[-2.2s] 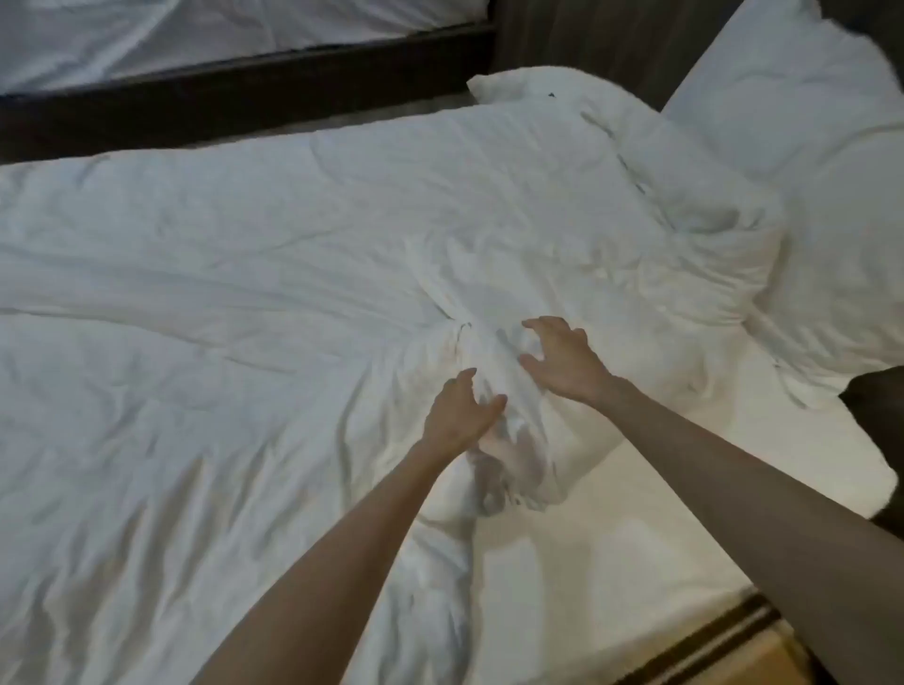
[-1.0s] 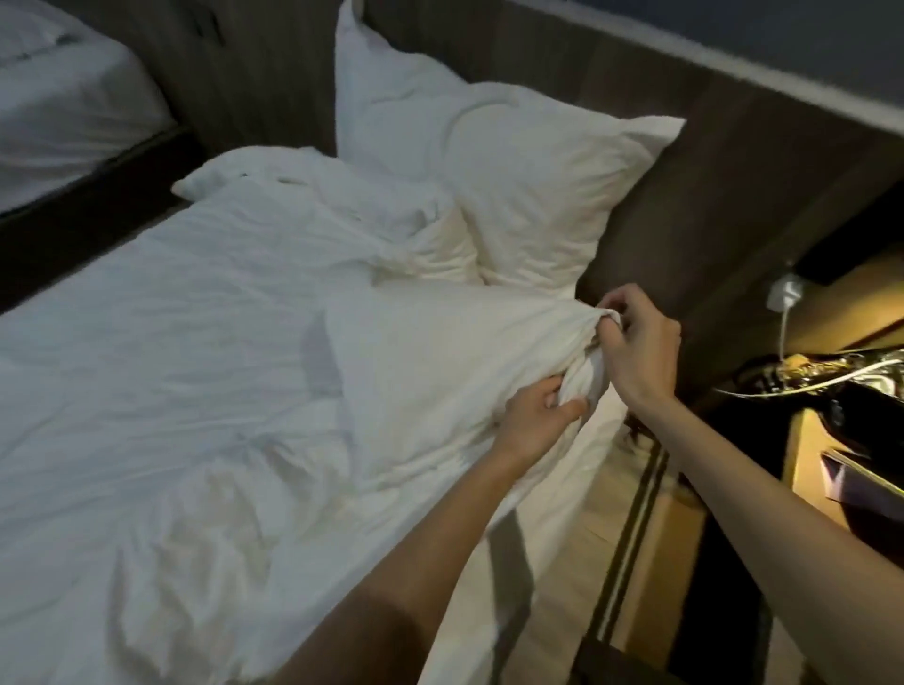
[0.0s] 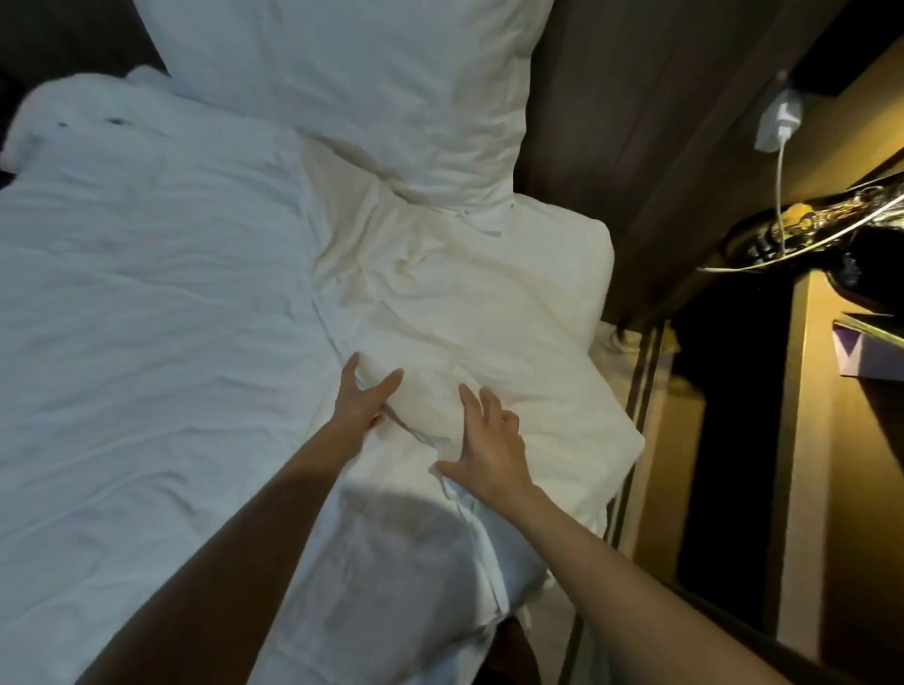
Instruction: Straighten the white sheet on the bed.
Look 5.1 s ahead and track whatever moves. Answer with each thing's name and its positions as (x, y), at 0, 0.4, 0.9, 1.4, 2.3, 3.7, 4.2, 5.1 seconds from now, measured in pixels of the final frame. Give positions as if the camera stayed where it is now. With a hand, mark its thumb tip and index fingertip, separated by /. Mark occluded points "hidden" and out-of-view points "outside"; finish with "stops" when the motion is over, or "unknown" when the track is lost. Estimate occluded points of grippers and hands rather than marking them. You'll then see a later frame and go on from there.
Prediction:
white duvet sheet: (212, 410) (223, 356) (217, 406) (217, 406) (217, 406) outside outside hidden
left hand: (402, 372)/(359, 355) (438, 310)/(418, 274) (590, 155)/(568, 137) (359, 335)/(351, 284) outside outside outside unknown
right hand: (435, 465)/(466, 392) (516, 381)/(510, 338) (700, 188)/(727, 132) (488, 339)/(485, 288) outside outside outside unknown

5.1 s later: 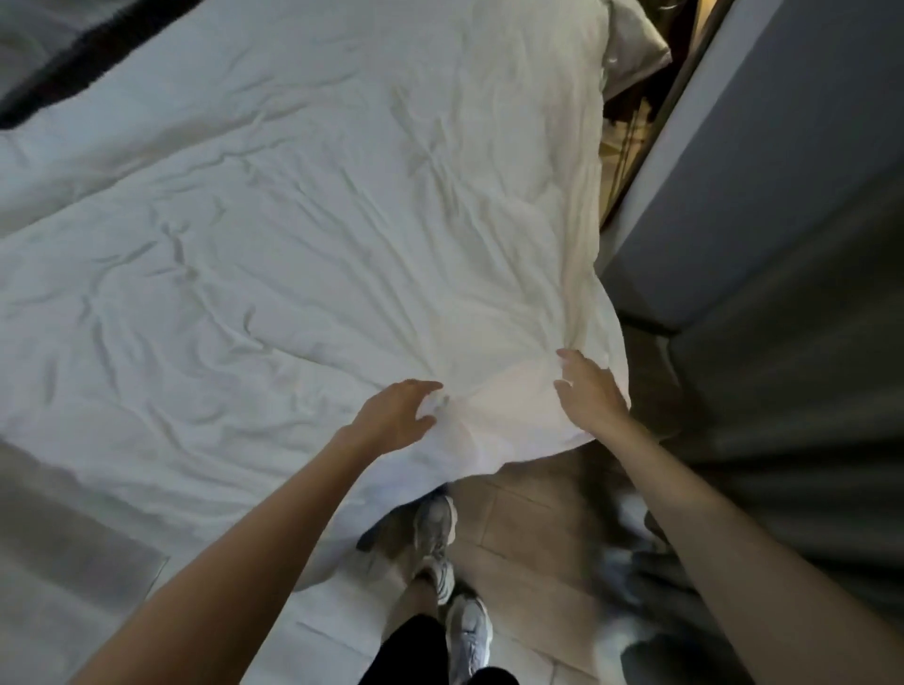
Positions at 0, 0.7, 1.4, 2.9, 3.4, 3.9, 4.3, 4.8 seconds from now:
white duvet sheet: (339, 198) (232, 278) (212, 295) outside (307, 184) stops
left hand: (435, 411)/(439, 383) (209, 534)/(227, 467) (222, 484)/(246, 445) outside outside outside outside outside
right hand: (561, 376)/(561, 352) (320, 528)/(329, 480) (318, 527)/(321, 480) (44, 605)/(61, 602) outside outside outside outside

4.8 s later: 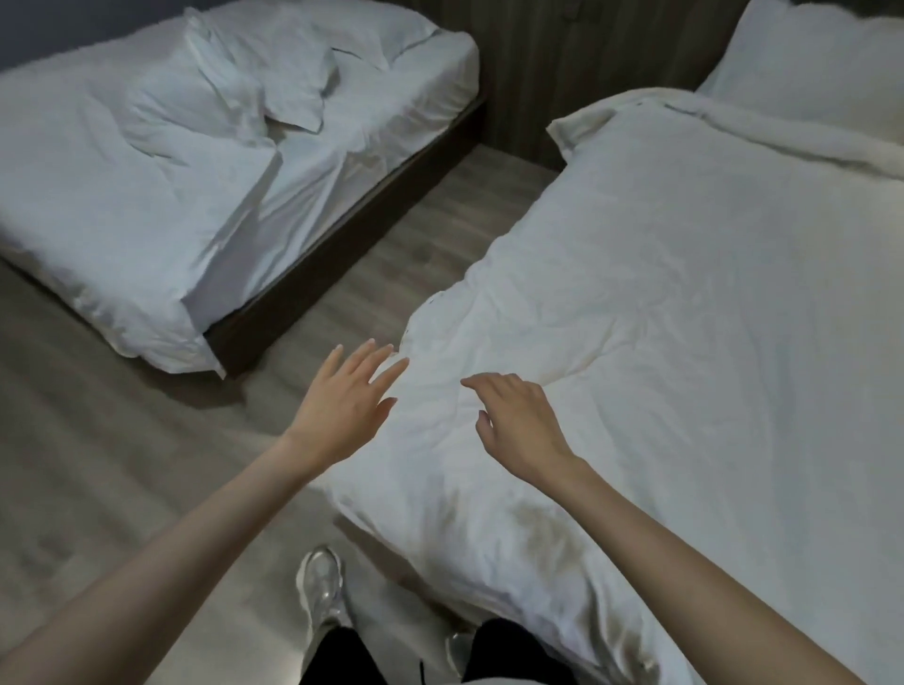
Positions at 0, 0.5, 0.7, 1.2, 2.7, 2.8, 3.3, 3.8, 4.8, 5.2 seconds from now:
white duvet sheet: (706, 325) (706, 325) (706, 325) (706, 325) (423, 416) (439, 417) (739, 371) stops
left hand: (388, 407)/(397, 364) (338, 358)/(359, 331) (322, 399)/(349, 371) (333, 481)/(367, 445) (245, 490)/(254, 490) (244, 499)/(264, 494) (210, 435)/(250, 411) (156, 167)/(182, 130) (436, 1)/outside outside
right hand: (489, 417)/(469, 385) (396, 454)/(407, 425) (357, 498)/(383, 463) (364, 516)/(394, 477) (287, 514)/(282, 523) (281, 544)/(286, 541) (251, 493)/(281, 463) (205, 233)/(228, 207) (472, 32)/(485, 15) (526, 4)/outside

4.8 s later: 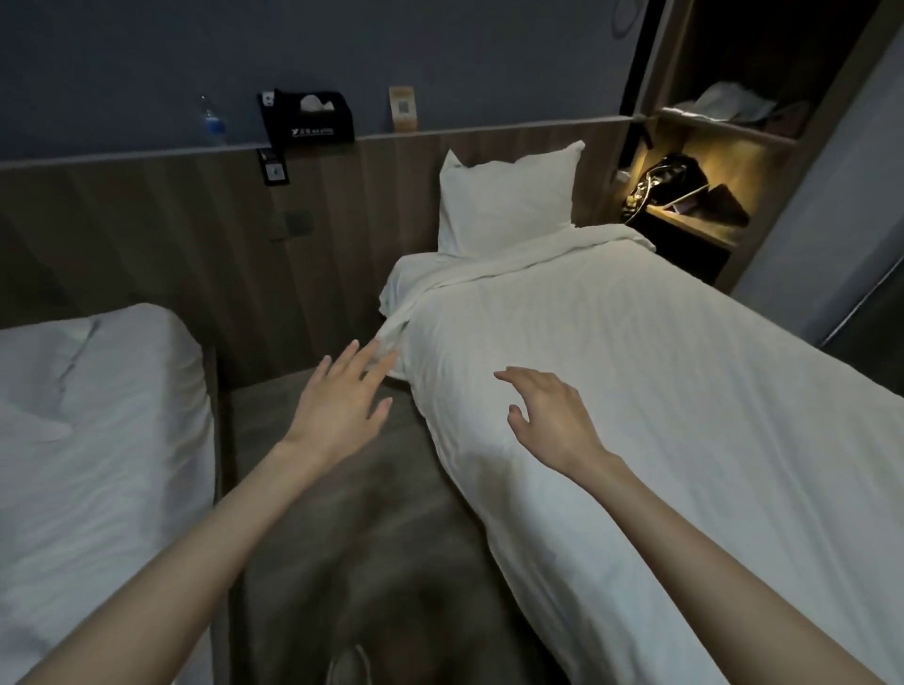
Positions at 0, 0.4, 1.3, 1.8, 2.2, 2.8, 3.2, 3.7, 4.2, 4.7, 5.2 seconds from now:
white duvet sheet: (650, 381) (650, 381) (650, 381) (650, 381) (486, 267) (468, 255) (677, 463) stops
left hand: (390, 395)/(392, 343) (356, 275)/(361, 246) (396, 233)/(402, 222) (419, 258)/(423, 249) (419, 300)/(428, 279) (388, 270)/(393, 270) (404, 270)/(406, 263) (449, 243)/(458, 237) (504, 216)/(513, 209) (559, 219)/(568, 215) (593, 252)/(603, 248)
right hand: (516, 407)/(499, 371) (442, 304)/(440, 282) (430, 230)/(440, 225) (441, 252)/(450, 248) (442, 270)/(455, 266) (415, 251)/(419, 249) (437, 268)/(438, 261) (479, 253)/(483, 247) (537, 227)/(542, 221) (589, 223)/(597, 219) (609, 259)/(627, 262)

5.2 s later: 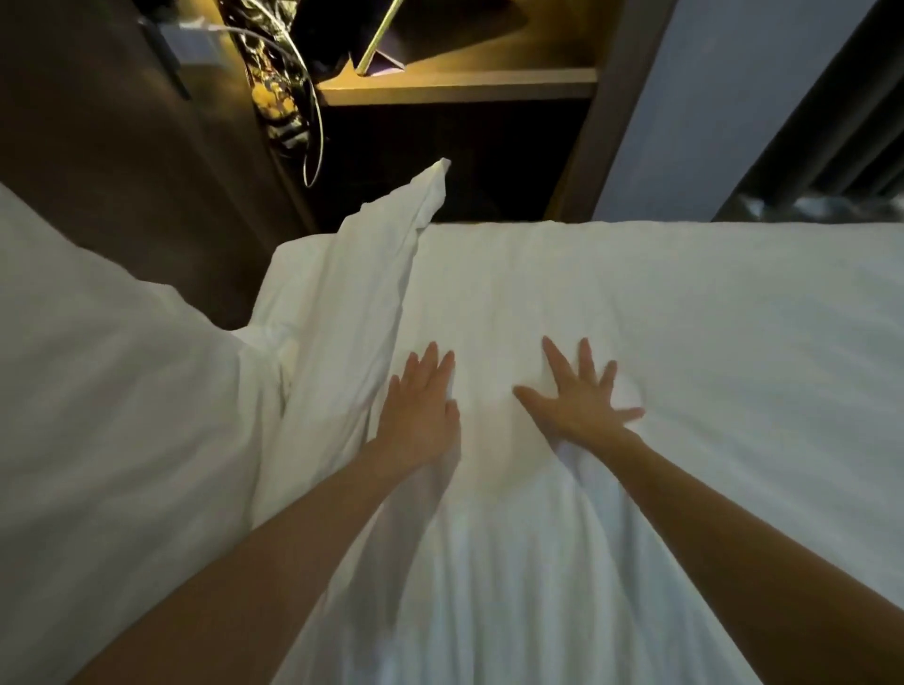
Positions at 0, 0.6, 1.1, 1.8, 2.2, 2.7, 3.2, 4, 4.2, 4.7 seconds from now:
white duvet sheet: (650, 452) (588, 384) (587, 388) (699, 546) outside outside outside outside outside hidden
left hand: (451, 396)/(447, 349) (395, 256)/(381, 229) (415, 263)/(409, 237) (485, 671)/(446, 590) outside outside outside outside outside unknown
right hand: (516, 382)/(549, 338) (518, 338)/(542, 302) (519, 336)/(542, 301) (547, 636)/(581, 542) outside outside outside outside outside unknown

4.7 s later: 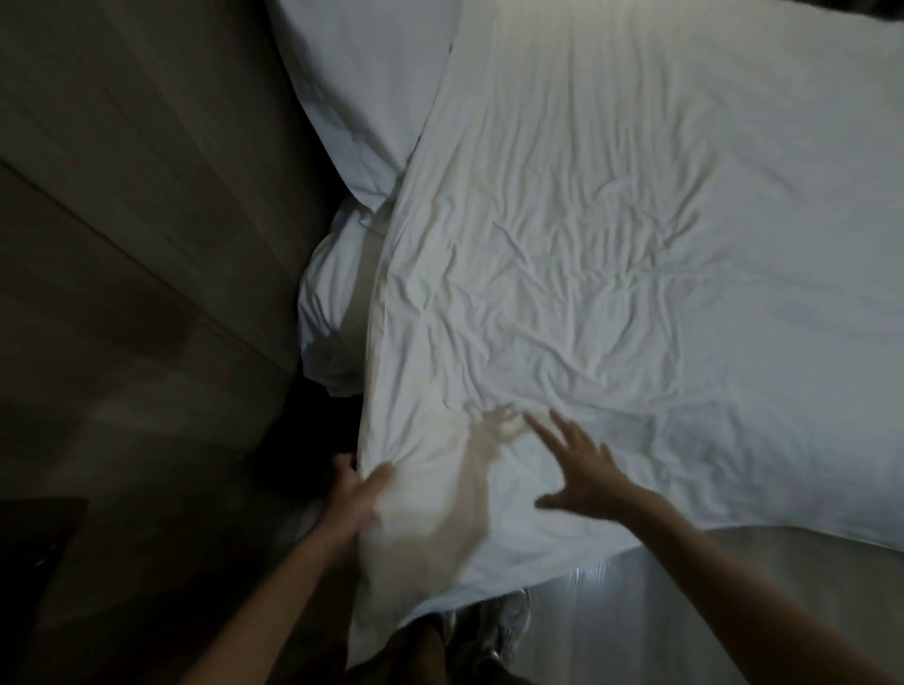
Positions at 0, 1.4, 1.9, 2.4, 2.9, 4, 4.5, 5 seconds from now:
white duvet sheet: (678, 268) outside outside outside outside (696, 55) outside outside
left hand: (388, 472)/(365, 456) (505, 180)/(554, 164) (541, 27)/(570, 35) outside outside (530, 58)/(524, 40) outside outside
right hand: (534, 503)/(527, 410) (673, 313)/(688, 269) (802, 240)/(793, 256) outside outside (635, 103)/(629, 83) (661, 2)/outside outside

